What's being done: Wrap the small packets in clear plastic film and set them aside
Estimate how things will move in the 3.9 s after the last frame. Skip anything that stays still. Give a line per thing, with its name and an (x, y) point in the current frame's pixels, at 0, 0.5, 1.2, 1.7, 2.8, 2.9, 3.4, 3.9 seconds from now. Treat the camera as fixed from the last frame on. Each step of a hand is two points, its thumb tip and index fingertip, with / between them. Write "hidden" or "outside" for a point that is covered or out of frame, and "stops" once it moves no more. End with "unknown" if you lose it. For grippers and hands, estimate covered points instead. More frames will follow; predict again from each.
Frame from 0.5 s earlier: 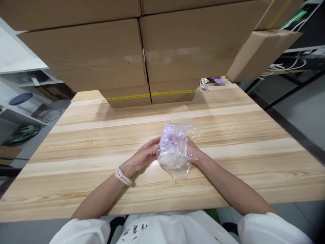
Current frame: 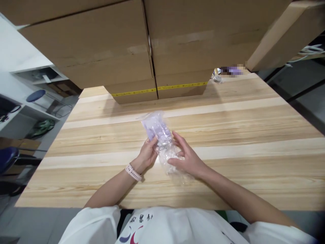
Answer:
clear plastic film sheet: (167, 148) (138, 136) (179, 146) (183, 143) (171, 155) (166, 160) (157, 163) (158, 162)
flat purple square packet: (155, 128) (166, 128) (182, 129) (190, 124) (177, 129) (171, 135) (164, 133) (164, 132)
small silver packet: hidden hidden (176, 150) (182, 145) (176, 153) (171, 161) (165, 154) (164, 153)
right hand: (169, 156)/(170, 134) (173, 155)/(172, 156) (183, 135)/(182, 134) (190, 129)/(189, 129) (177, 143)/(178, 132) (172, 151)/(171, 138) (181, 137)/(182, 133) (174, 146)/(170, 142)

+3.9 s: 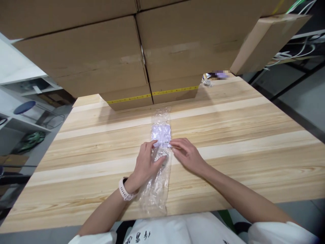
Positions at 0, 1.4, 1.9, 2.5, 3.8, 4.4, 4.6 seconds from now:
clear plastic film sheet: (158, 166) (154, 166) (154, 164) (173, 157) (168, 155) stops
flat purple square packet: (161, 136) (182, 132) stops
small silver packet: (163, 157) (181, 163) stops
left hand: (162, 155)/(157, 142) (147, 140)/(147, 134) (153, 146)/(154, 139) (203, 160)/(201, 142) (176, 168)/(177, 160) (175, 168)/(176, 162) (175, 168)/(175, 163)
right hand: (173, 149)/(169, 145) (165, 165)/(162, 149) (165, 164)/(162, 148) (201, 148)/(195, 142) (178, 152)/(168, 144) stops

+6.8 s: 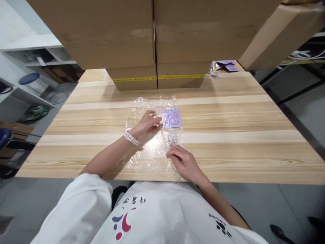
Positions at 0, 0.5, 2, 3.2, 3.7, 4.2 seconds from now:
clear plastic film sheet: (155, 138) (169, 132) (163, 124) stops
flat purple square packet: (172, 118) (172, 118) (173, 118) (227, 91) (217, 77) (217, 79)
small silver packet: (173, 139) (173, 139) (174, 116) (233, 89) (218, 74) hidden
left hand: (162, 119)/(158, 114) (190, 99)/(188, 88) (165, 133)/(169, 124) (157, 131)/(161, 119) (196, 159)/(200, 159) (117, 118)/(116, 117)
right hand: (173, 155)/(167, 157) (194, 153)/(190, 150) (172, 117)/(174, 104) (228, 89)/(239, 83) (216, 82)/(224, 78) (192, 108)/(196, 104)

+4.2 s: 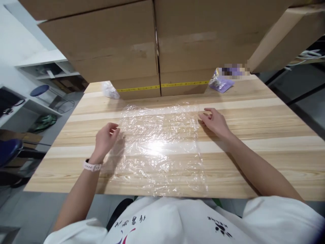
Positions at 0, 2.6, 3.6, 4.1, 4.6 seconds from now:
clear plastic film sheet: (160, 148) (133, 143) hidden hidden hidden
clear plastic film sheet: (110, 90) (110, 90) (110, 90) (110, 94) (110, 98)
left hand: (122, 129)/(121, 128) (142, 158)/(139, 132) unknown
right hand: (198, 115)/(201, 111) (135, 145)/(130, 136) (128, 140)/(123, 142) stops

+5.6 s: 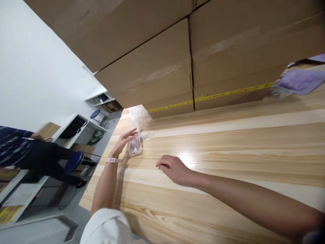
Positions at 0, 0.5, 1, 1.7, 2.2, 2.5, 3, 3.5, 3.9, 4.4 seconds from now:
clear plastic film sheet: (137, 144) (141, 137) (142, 137) (144, 137) (219, 149) (238, 153) (246, 154) (213, 153) (208, 171) (225, 182)
small pink and silver packets: (135, 147) hidden hidden hidden hidden (235, 168) (247, 170) (208, 151) (198, 150) (210, 159)
right hand: (162, 165)/(156, 169) (163, 165)/(156, 169) (163, 165)/(157, 169) (162, 165)/(157, 169) (179, 198)/(178, 199) (262, 195)/(251, 188) (250, 157)/(242, 140) (256, 163)/(257, 150) (246, 230)/(239, 232) (241, 147)/(242, 148)

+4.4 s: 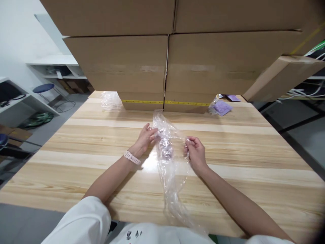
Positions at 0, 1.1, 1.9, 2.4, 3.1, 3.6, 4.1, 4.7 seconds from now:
clear plastic film sheet: (171, 163) (176, 160) (168, 162) (179, 164) (163, 165) stops
small pink and silver packets: (165, 147) (162, 137) (153, 151) (162, 146) (158, 150) (158, 147) (160, 147) (162, 140)
left hand: (159, 129)/(155, 124) (180, 147)/(176, 148) (153, 147)/(155, 146) (163, 161)/(157, 163) (136, 148)/(135, 149) (154, 151)/(156, 138) (152, 149)/(154, 134) (153, 149)/(156, 134)
right hand: (184, 139)/(186, 141) (194, 131)/(191, 132) (196, 131)/(192, 131) (212, 132)/(212, 130) (157, 172)/(154, 166) (161, 151)/(157, 141) (159, 157)/(155, 151) (163, 147)/(157, 139)

